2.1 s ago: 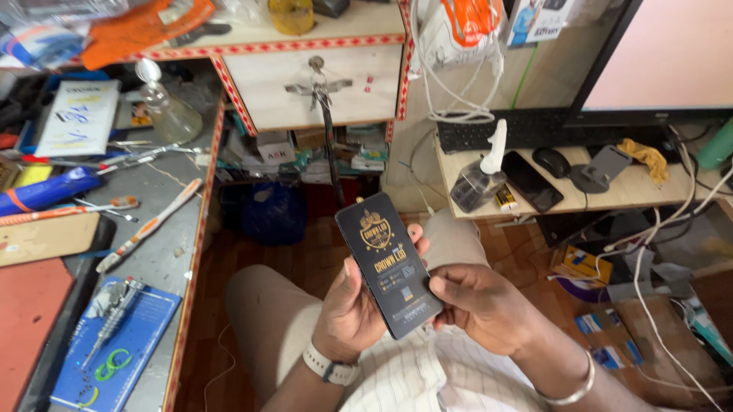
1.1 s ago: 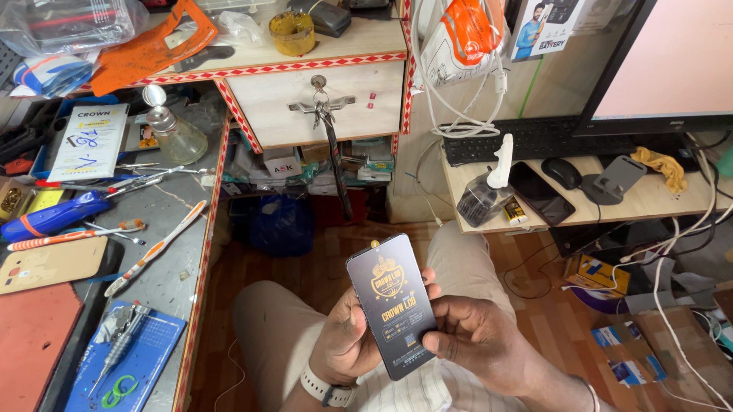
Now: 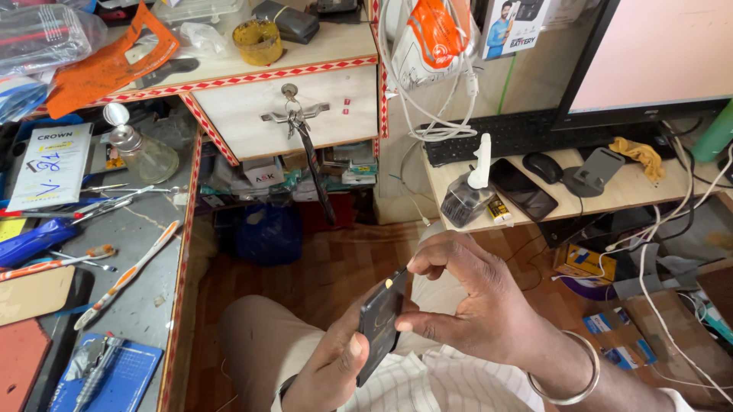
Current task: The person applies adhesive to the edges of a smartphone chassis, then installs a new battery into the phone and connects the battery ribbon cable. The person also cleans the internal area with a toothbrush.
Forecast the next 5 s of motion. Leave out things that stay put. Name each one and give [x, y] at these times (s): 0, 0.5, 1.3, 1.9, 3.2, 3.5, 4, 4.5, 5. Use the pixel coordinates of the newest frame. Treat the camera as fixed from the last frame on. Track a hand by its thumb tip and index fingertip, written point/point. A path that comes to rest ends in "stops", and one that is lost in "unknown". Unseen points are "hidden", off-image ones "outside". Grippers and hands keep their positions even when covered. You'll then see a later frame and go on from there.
black smartphone with open back and Crown LCD screen film: [381, 324] [386, 324] [401, 317] [402, 313] [391, 304] [397, 307] [395, 308] [398, 308] [394, 299]
left hand: [351, 342]/[403, 299] [363, 338]/[405, 294] [414, 358]/[397, 278] [414, 366]/[384, 276] [342, 277]/[404, 270] [344, 284]/[405, 273] [338, 287]/[399, 282] [368, 291]/[397, 305] [379, 292]/[391, 286]
right hand: [401, 330]/[417, 268] [403, 329]/[425, 276] [440, 378]/[434, 259] [439, 354]/[432, 258] [432, 312]/[414, 328] [427, 310]/[422, 329] [414, 331]/[407, 323] [419, 331]/[414, 326] [422, 309]/[409, 313]

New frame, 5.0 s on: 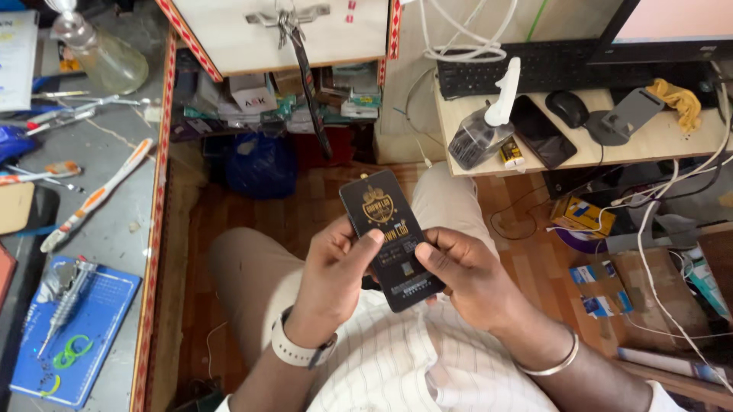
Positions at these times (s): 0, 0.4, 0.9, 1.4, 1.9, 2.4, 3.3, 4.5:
black smartphone with open back and Crown LCD screen film: [392, 240] [382, 235] [382, 222] [369, 214] [358, 234] [354, 238] [347, 245] [345, 273]
left hand: [376, 233]/[389, 226] [365, 225]/[380, 222] [368, 222]/[373, 207] [355, 223]/[372, 213] [369, 239]/[355, 204] [376, 254]/[357, 218] [373, 263]/[339, 215] [380, 288]/[376, 265]
right hand: [420, 252]/[405, 255] [415, 269]/[396, 241] [411, 271]/[406, 229] [411, 272]/[402, 232] [437, 284]/[452, 230] [424, 279]/[409, 259] [421, 280]/[410, 254] [438, 277]/[426, 251]

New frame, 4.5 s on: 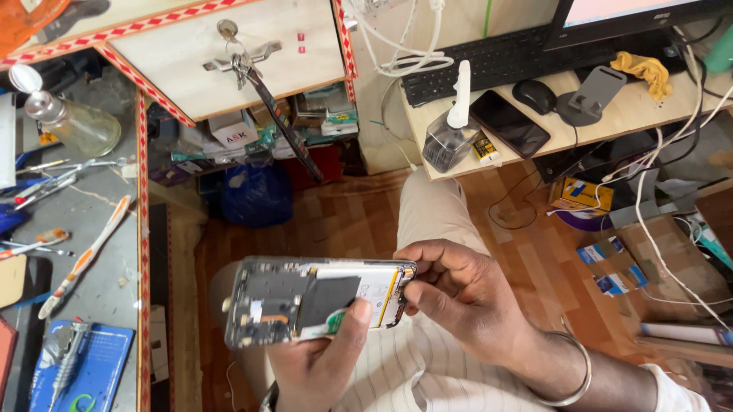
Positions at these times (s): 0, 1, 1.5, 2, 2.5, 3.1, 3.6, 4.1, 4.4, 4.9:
black smartphone with open back and Crown LCD screen film: [321, 300] [335, 334] [338, 333] [319, 271] [363, 288] [369, 293] [352, 285] [340, 293] [342, 304] [346, 346]
left hand: [357, 309]/[350, 287] [366, 336]/[354, 305] [377, 314]/[368, 282] [340, 286]/[337, 257] [360, 284]/[373, 260] [361, 286]/[375, 262] [358, 284]/[360, 249] [385, 314]/[371, 268] [387, 317]/[332, 256] [398, 334]/[345, 286]
right hand: [412, 290]/[398, 265] [427, 292]/[414, 277] [426, 286]/[409, 272] [414, 297]/[407, 227] [432, 326]/[424, 298] [428, 335]/[423, 308] [432, 326]/[425, 294] [431, 303]/[433, 289] stops

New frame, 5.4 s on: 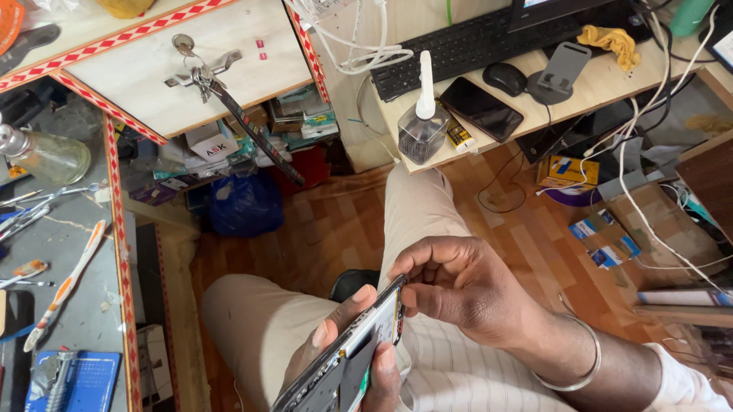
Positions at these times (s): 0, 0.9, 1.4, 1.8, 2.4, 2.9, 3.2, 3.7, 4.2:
black smartphone with open back and Crown LCD screen film: [346, 353] [304, 339] [329, 265] [392, 231] [406, 292] [398, 312] stops
left hand: [321, 322]/[355, 307] [346, 329]/[275, 279] [319, 293]/[295, 242] [357, 275]/[350, 245] [379, 267]/[361, 246] [367, 271]/[350, 260] [359, 271]/[348, 258] [356, 271]/[344, 257] [356, 265]/[348, 248]
right hand: [409, 299]/[395, 279] [401, 288]/[380, 251] [396, 256]/[384, 238] [406, 235]/[401, 206] [407, 309]/[398, 274] [401, 333]/[397, 307] [401, 336]/[396, 308] [399, 341]/[411, 327] [401, 334]/[412, 324]

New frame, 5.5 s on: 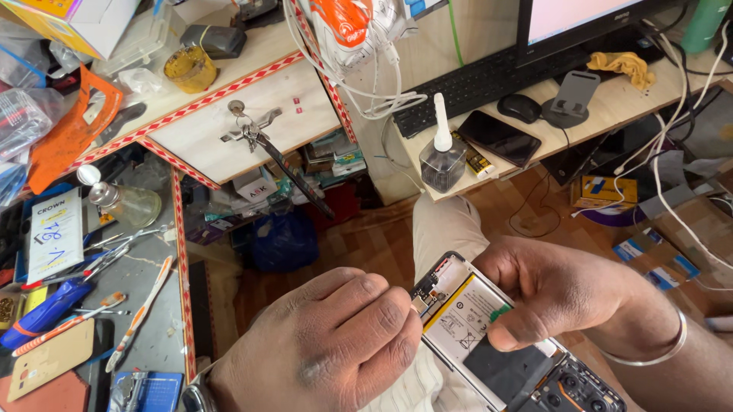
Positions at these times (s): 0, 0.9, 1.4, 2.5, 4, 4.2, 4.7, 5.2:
black smartphone with open back and Crown LCD screen film: [504, 347] [499, 344] [497, 353] [452, 324] [440, 329] [438, 326] [421, 306] [348, 293]
left hand: [386, 363]/[409, 321] [395, 338]/[406, 314] [403, 347]/[417, 334] [402, 299]/[392, 280] [374, 300]/[371, 286] [370, 289]/[371, 274] [380, 262]/[383, 258] [295, 278]/[310, 273]
right hand: [501, 343]/[485, 344] [499, 341]/[488, 346] [505, 361]/[502, 360] [459, 354]/[449, 339] [454, 358]/[436, 338] [449, 352]/[433, 332] [420, 303]/[419, 297] [353, 283]/[346, 272]

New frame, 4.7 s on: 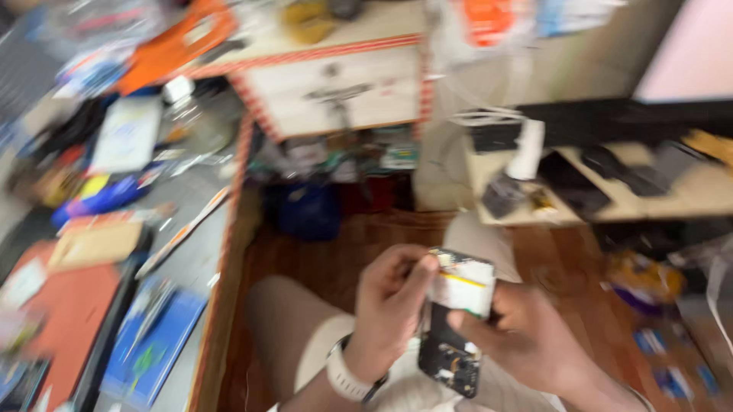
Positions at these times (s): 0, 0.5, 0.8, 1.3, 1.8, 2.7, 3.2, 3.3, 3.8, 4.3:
black smartphone with open back and Crown LCD screen film: [456, 320] [382, 282] [306, 306] [275, 346] [289, 330] [280, 345] [292, 349] [297, 351] [309, 350] [306, 349]
orange toothbrush with white stripes and stained bristles: [114, 219] [114, 219] [114, 219] [114, 219] [161, 80] [176, 106] [203, 249] [204, 256] [222, 259] [218, 254]
left hand: [430, 264]/[433, 261] [339, 250]/[355, 250] [273, 276]/[285, 270] [226, 320]/[240, 304] [254, 313]/[259, 300] [250, 316]/[239, 304] [262, 315]/[255, 305] [268, 315]/[260, 299] [279, 311]/[270, 297] [279, 310]/[266, 298]
right hand: [454, 317]/[453, 311] [389, 274]/[383, 262] [309, 247]/[306, 244] [164, 226]/[160, 202] [145, 23]/[148, 12] [174, 107]/[158, 108] [247, 282]/[227, 304] [248, 295]/[226, 311] [264, 287]/[242, 303] [263, 273]/[234, 297]

